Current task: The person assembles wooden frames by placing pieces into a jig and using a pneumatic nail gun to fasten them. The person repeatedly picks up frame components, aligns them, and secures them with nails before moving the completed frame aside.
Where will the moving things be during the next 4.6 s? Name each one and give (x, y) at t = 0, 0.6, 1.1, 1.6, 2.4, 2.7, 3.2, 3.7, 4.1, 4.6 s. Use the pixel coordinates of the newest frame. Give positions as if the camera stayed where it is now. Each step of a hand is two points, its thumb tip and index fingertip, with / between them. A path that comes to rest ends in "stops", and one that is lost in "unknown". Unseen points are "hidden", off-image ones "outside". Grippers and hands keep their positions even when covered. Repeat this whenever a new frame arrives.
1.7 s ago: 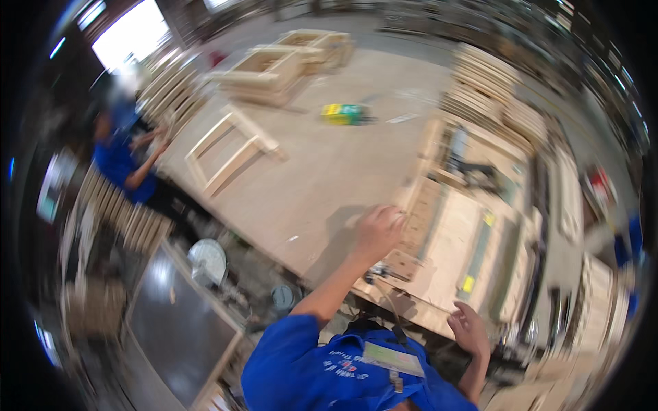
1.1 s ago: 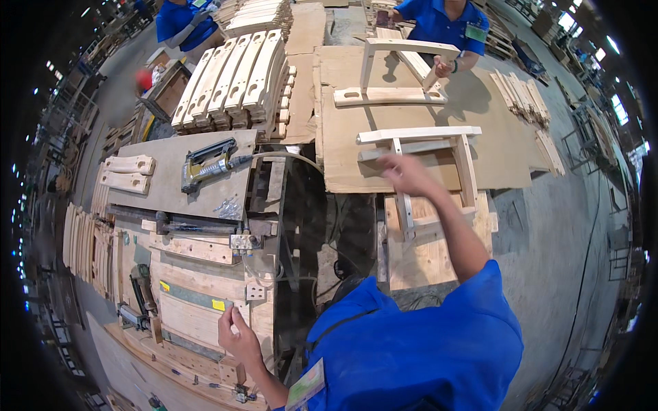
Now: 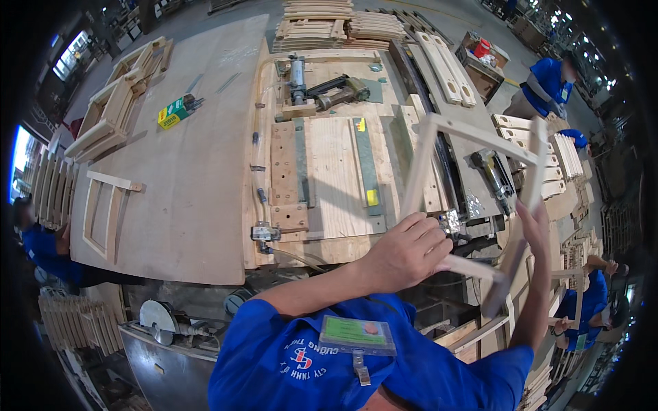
wooden frame: (475, 200) (349, 152) (341, 158) (344, 155) (348, 162) (342, 161) stops
dark rubber mallet: (444, 164) (444, 164) (444, 164) (444, 164) (444, 164) (444, 164) (418, 148) (405, 118) (420, 28) (389, 48)
left hand: (444, 269)/(451, 244) (351, 200)/(349, 192) (344, 204)/(337, 199) (292, 205)/(293, 202) (351, 179)/(345, 183) stops
right hand: (519, 204)/(524, 193) (384, 140)/(402, 133) (376, 163)/(390, 152) (356, 210)/(353, 194) (463, 210)/(472, 201) (449, 202)/(459, 189) (423, 175)/(432, 162) (406, 138)/(407, 148) (387, 53)/(369, 57) (375, 75)/(368, 92)

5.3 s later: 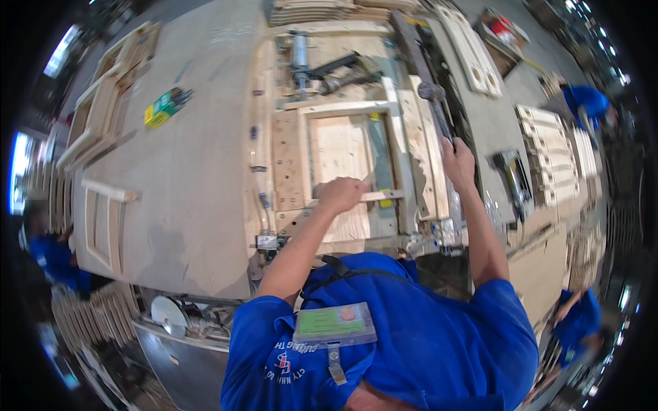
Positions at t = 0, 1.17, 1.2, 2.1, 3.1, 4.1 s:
dark rubber mallet: (439, 115) (442, 148) stops
pneumatic nail gun with hose: (512, 177) (516, 177) (514, 175) (427, 215) (414, 118) (330, 105)
left hand: (366, 185)/(359, 193) (386, 182)/(378, 187) (388, 182)/(381, 186) (417, 220)/(408, 232) (403, 131)/(401, 139) (339, 120)/(344, 119)
right hand: (444, 138)/(451, 148) (507, 180)/(518, 162) (509, 180)/(520, 161) (419, 208)/(425, 198) (400, 110)/(407, 108) (327, 111)/(324, 101)

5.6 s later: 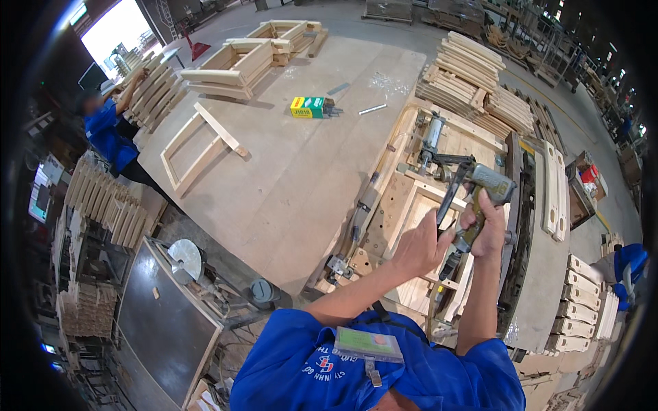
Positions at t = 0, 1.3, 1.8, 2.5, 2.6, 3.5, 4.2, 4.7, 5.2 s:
pneumatic nail gun with hose: (475, 200) (531, 227) (532, 238) (538, 254) (536, 254) (482, 265) (492, 226) (440, 184) (431, 179)
silver strip of nails: (372, 108) (391, 111) (525, 201) hidden hidden hidden hidden hidden hidden
left hand: (448, 232)/(436, 212) (382, 121)/(376, 119) (507, 210)/(504, 210) (533, 244)/(528, 235) (532, 247)/(528, 223) (481, 228)/(482, 230) (477, 251)/(474, 256) (447, 211)/(450, 215) (446, 208)/(450, 206)
right hand: (483, 190)/(471, 186) (555, 225)/(551, 214) (558, 236)/(551, 214) (555, 254)/(548, 234) (554, 254)/(548, 235) (493, 258)/(481, 249) (489, 218)/(491, 219) (435, 195)/(439, 179) (428, 193)/(430, 171)

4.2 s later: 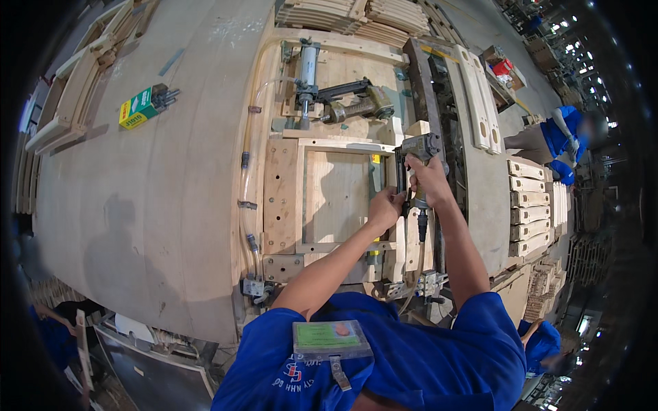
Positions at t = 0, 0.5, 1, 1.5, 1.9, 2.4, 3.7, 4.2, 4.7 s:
pneumatic nail gun with hose: (416, 166) (339, 138) (328, 133) (347, 181) (330, 222) (330, 229) hidden (500, 253) (500, 253)
left hand: (403, 192)/(401, 197) (352, 157)/(356, 159) (348, 153)/(353, 148) (358, 199)/(367, 200) (351, 238)/(359, 235) (350, 240)/(358, 234) (296, 251)/(294, 249) (365, 257)/(354, 254) (375, 252)/(365, 248)
right hand: (408, 156)/(411, 154) (330, 151)/(329, 127) (320, 150)/(314, 120) (340, 202)/(334, 179) (326, 248)/(313, 229) (323, 254)/(315, 236) (487, 229)/(493, 214) (455, 272)/(448, 264) (450, 273)/(442, 265)

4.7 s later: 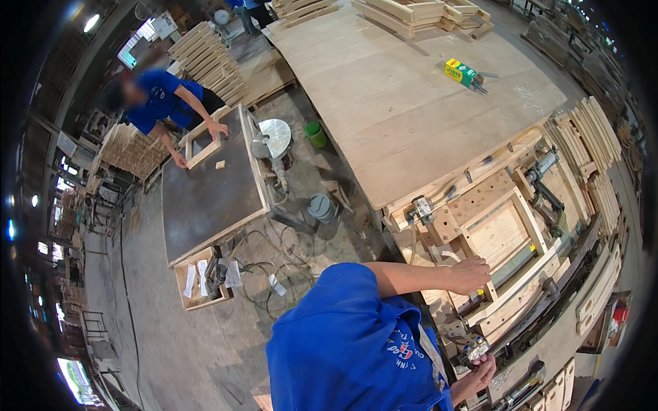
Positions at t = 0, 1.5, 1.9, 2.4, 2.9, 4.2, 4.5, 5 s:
wooden frame: (501, 245) (526, 245) (492, 168) (391, 100) (361, 63) stops
wooden frame: hidden outside hidden hidden hidden outside outside (531, 286)
left hand: (481, 291)/(480, 281) (502, 276)/(508, 267) (476, 218)/(479, 203) (389, 137)/(386, 122) (348, 64)/(344, 60) (460, 339)/(463, 336) (470, 330)/(474, 327) (478, 313)/(500, 304)
right hand: (493, 362)/(492, 354) (513, 372)/(515, 367) (512, 352)/(511, 348) (497, 313)/(496, 311) (460, 321)/(462, 318) outside outside (545, 322)/(545, 336)

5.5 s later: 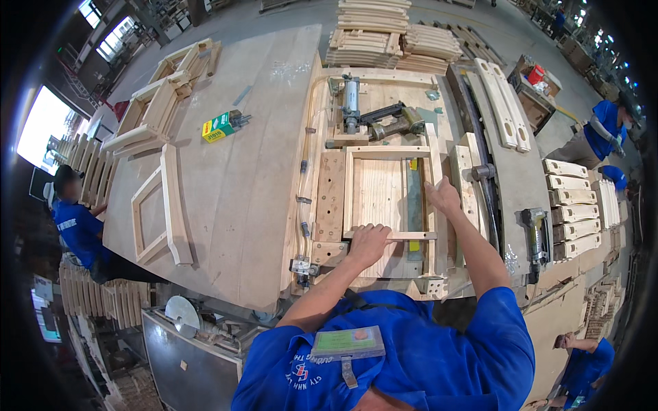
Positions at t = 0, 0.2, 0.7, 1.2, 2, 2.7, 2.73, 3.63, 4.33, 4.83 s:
wooden frame: (391, 193) (389, 193) (391, 194) (400, 196) (404, 195) (402, 202) (398, 202) (389, 201) (381, 195) (384, 196)
dark rubber mallet: (488, 195) (488, 195) (488, 195) (488, 195) (488, 195) (472, 191) (469, 190) (498, 177) (377, 102) (403, 113)
left hand: (391, 241)/(388, 233) (389, 242)/(384, 235) (383, 247)/(380, 237) (381, 250)/(383, 242) (397, 225)/(394, 224) (403, 224)/(400, 225) stops
right hand: (425, 183)/(444, 180) (423, 190)/(438, 188) (399, 250)/(403, 237) (403, 252)/(406, 235) (508, 270)/(520, 264) (471, 208)/(477, 205) (468, 210)/(472, 208) (482, 220)/(471, 231) (387, 131)/(387, 151) (393, 144)/(393, 149)

